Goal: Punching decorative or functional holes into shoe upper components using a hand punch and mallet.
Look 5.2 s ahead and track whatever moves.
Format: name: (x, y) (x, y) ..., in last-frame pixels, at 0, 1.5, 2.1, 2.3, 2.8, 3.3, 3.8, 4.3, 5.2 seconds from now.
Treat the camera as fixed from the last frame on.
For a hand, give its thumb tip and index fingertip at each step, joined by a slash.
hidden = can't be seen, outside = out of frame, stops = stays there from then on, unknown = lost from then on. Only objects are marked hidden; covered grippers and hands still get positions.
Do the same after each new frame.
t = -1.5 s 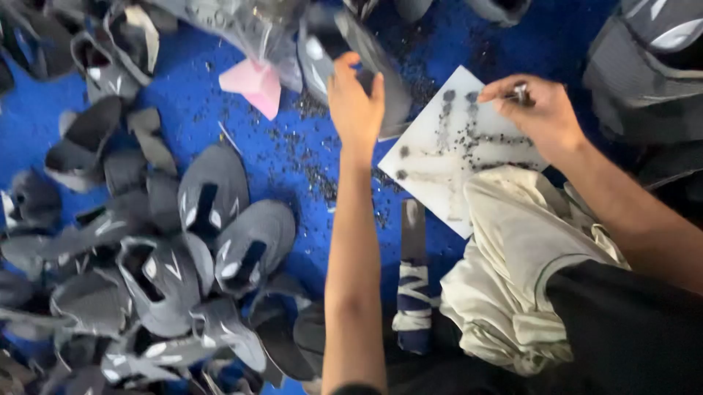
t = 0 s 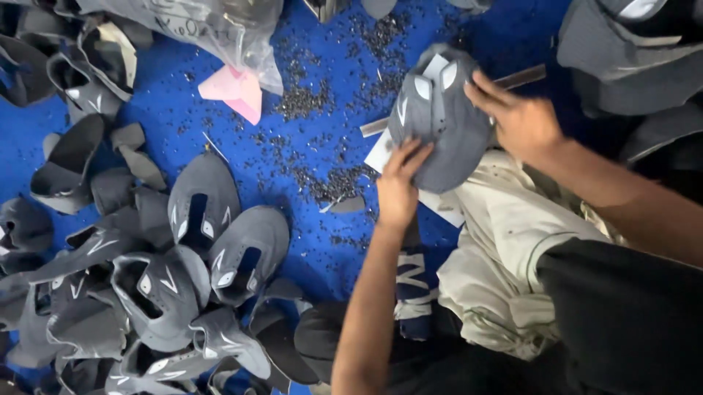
flat metal bar mallet with cloth-wrapped handle: (412, 269) (385, 291) (350, 300) (431, 164) (431, 145) (426, 153) (420, 138) (310, 287) (399, 170)
small steel hole punch: (493, 120) (441, 118) (441, 70) (444, 73) (451, 83) (448, 80) (447, 60) (418, 89) (421, 81)
gray shoe upper with white markings: (439, 118) (435, 101) stops
left hand: (404, 175)/(431, 141) (440, 222)/(419, 218) (423, 220)/(375, 219) (448, 207)/(421, 191) (444, 189)/(422, 185) (447, 193)/(422, 186) (442, 185)/(417, 179) (415, 254)/(377, 248) (430, 205)/(408, 198)
right hand: (487, 116)/(462, 85) (442, 120)/(432, 119) (436, 86)/(430, 90) (442, 100)/(435, 101) (439, 91)/(433, 85) (449, 83)/(440, 80) (443, 70)/(437, 69) (413, 95)/(407, 99) (418, 88)/(411, 88)

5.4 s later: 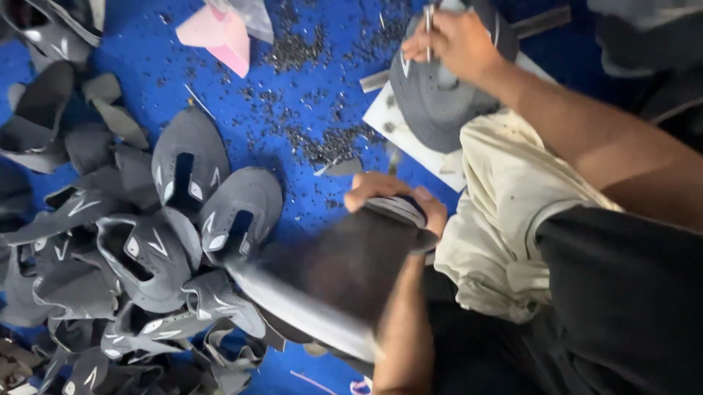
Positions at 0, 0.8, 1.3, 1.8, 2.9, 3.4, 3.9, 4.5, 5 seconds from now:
flat metal bar mallet with cloth-wrapped handle: (346, 263) (367, 136) (403, 237) (414, 243) stops
small steel hole punch: (428, 33) (435, 19) outside (552, 32) outside (493, 56) (499, 104) (568, 39) (525, 80)
gray shoe upper with white markings: (448, 71) (448, 71) (448, 71) (235, 94) hidden hidden hidden hidden hidden
gray shoe upper with white markings: hidden hidden hidden hidden outside (448, 30) (435, 71) (431, 10) (437, 14)
left hand: (426, 185)/(387, 179) (425, 173)/(393, 172) (431, 266)/(388, 258) (388, 75)/(381, 69) (394, 20)/outside (406, 97)/(427, 53) (425, 142)/(431, 98) (414, 112)/(385, 85) (416, 57)/(420, 19)
right hand: (420, 39)/(413, 46) outside/(428, 6) outside (522, 11)/(503, 4) outside (495, 57)/(466, 18) (499, 103)/(474, 73) (534, 49)/(542, 43) (473, 34)/(456, 2)

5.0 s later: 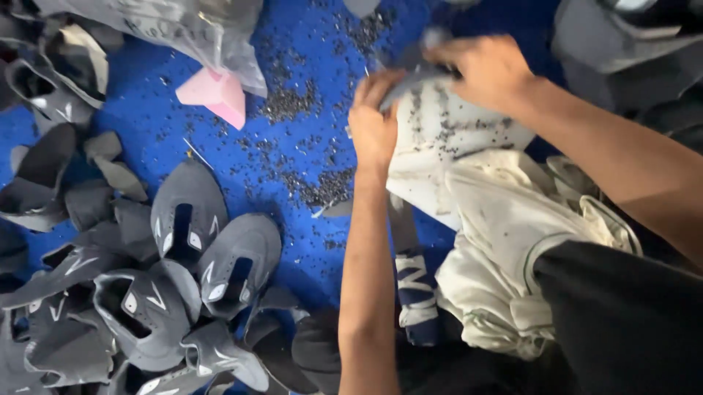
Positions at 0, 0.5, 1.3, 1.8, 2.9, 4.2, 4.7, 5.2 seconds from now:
flat metal bar mallet with cloth-wrapped handle: (412, 269) (412, 269) (391, 252) (424, 183) (414, 204) (397, 183) (383, 293) (400, 212)
small steel hole punch: (503, 120) (469, 157) (441, 92) (452, 95) (441, 93) hidden (417, 101) (413, 103)
gray shoe upper with white markings: (417, 68) (429, 115) (435, 100) stops
left hand: (401, 104)/(402, 74) (417, 181)/(437, 151) (411, 263)/(380, 244) (447, 208)/(424, 206) (446, 197)/(423, 198) (432, 208)/(414, 207) (428, 218)/(401, 221) (426, 200)/(401, 204)
right hand: (451, 83)/(434, 58) (472, 160)/(453, 136) (437, 99)/(434, 101) (447, 113)/(437, 106) (438, 99)/(427, 98) unknown

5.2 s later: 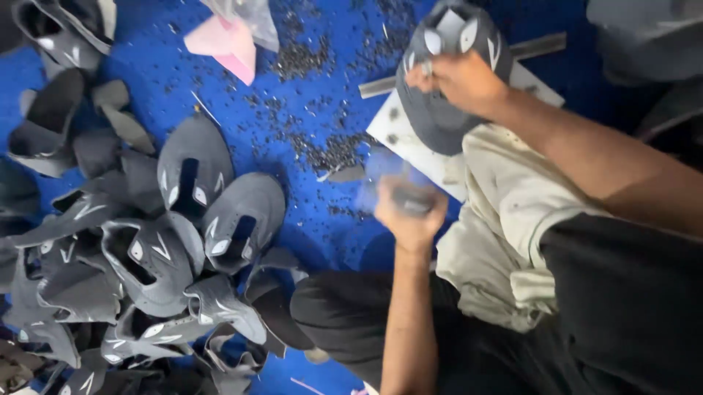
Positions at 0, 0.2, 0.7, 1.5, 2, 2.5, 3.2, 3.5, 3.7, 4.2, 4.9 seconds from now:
flat metal bar mallet with cloth-wrapped handle: (404, 195) (391, 149) (393, 139) (347, 275) (428, 250) stops
small steel hole punch: (426, 70) (433, 29) (436, 16) (438, 10) (538, 16) (534, 46) (525, 66) (498, 70) (485, 50) (488, 135) (506, 73)
gray shoe upper with white markings: hidden hidden hidden hidden outside outside (464, 44) (446, 44) (444, 44) (453, 91) (451, 72)
left hand: (434, 186)/(407, 188) (433, 182)/(408, 181) (434, 172)/(408, 170) (422, 174)/(383, 174) (410, 187)/(379, 175) (356, 88)/(333, 51) (472, 109)/(456, 72) (436, 144)/(431, 81) (417, 113)/(435, 67) (430, 163)/(455, 131) (440, 201)/(442, 168)
right hand: (432, 73)/(420, 70) (421, 37)/(415, 45) (427, 16)/(421, 24) (434, 16)/(427, 17) (511, 27)/(505, 16) (521, 52)/(501, 52) (514, 84)/(531, 22) (502, 85)/(477, 23) (503, 72)/(467, 22) (498, 142)/(481, 108) (494, 87)/(485, 76)

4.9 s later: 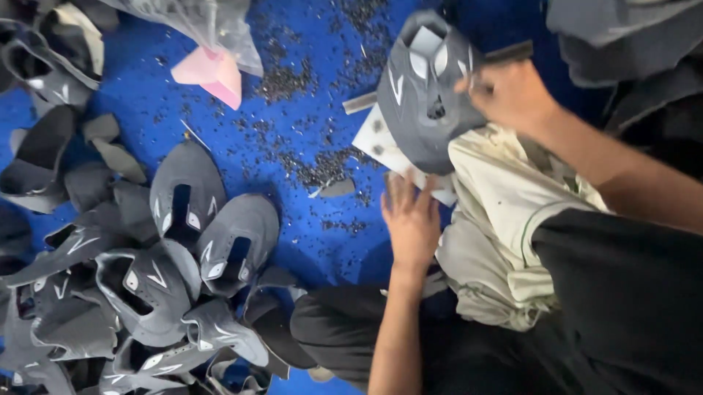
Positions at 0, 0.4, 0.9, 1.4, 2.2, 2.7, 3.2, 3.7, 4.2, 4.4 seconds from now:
flat metal bar mallet with cloth-wrapped handle: (409, 236) (409, 229) (303, 271) (377, 169) (330, 258) (302, 264) (346, 146) (390, 166) (358, 299) (389, 152)
small steel hole punch: (481, 86) (442, 74) (437, 87) (440, 58) (435, 57) (444, 43) (433, 40) (439, 31) (413, 78) (416, 50)
left hand: (431, 210)/(430, 177) (429, 242)/(389, 225) (418, 248)/(356, 219) (423, 204)/(401, 203) (430, 192)/(399, 184) (430, 198)/(393, 191) (426, 182)/(394, 182) (425, 198)/(403, 197) (423, 199)/(393, 202) (424, 186)/(401, 186)
right hand: (471, 99)/(462, 90) (439, 72)/(436, 76) (436, 99)/(433, 98) (435, 55)/(429, 63) (426, 59)/(421, 60) (434, 45)/(428, 51) (433, 23)/(423, 30) (425, 66)/(416, 62) (413, 90)/(406, 89) (410, 60)/(411, 66)

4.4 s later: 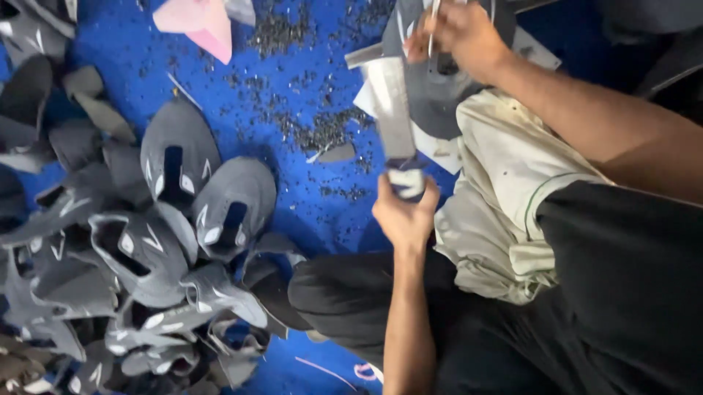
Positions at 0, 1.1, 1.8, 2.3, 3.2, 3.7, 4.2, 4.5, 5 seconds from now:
flat metal bar mallet with cloth-wrapped handle: (397, 140) (406, 135) (340, 194) (418, 252) (425, 249) (425, 249) (425, 249) (425, 249) (412, 220)
small steel hole punch: (433, 24) (438, 34) (440, 0) outside (508, 97) (535, 63) (498, 59) (480, 57) (453, 55)
gray shoe upper with white markings: hidden hidden hidden hidden (472, 20) (446, 90) (449, 73) (450, 52) (446, 71)
left hand: (432, 177)/(408, 176) (437, 176)/(410, 175) (433, 183)/(396, 181) (428, 253)/(393, 243) (363, 147)/(355, 128) (408, 86)/(402, 74) (415, 140)/(436, 110) (434, 153)/(451, 118) (431, 236)/(389, 215)
right hand: (424, 36)/(425, 42) (432, 44)/(423, 46) outside/(427, 2) outside (483, 106)/(475, 80) (503, 99)/(495, 59) (511, 112)/(478, 73) (506, 101)/(477, 59) (444, 62)/(442, 63)

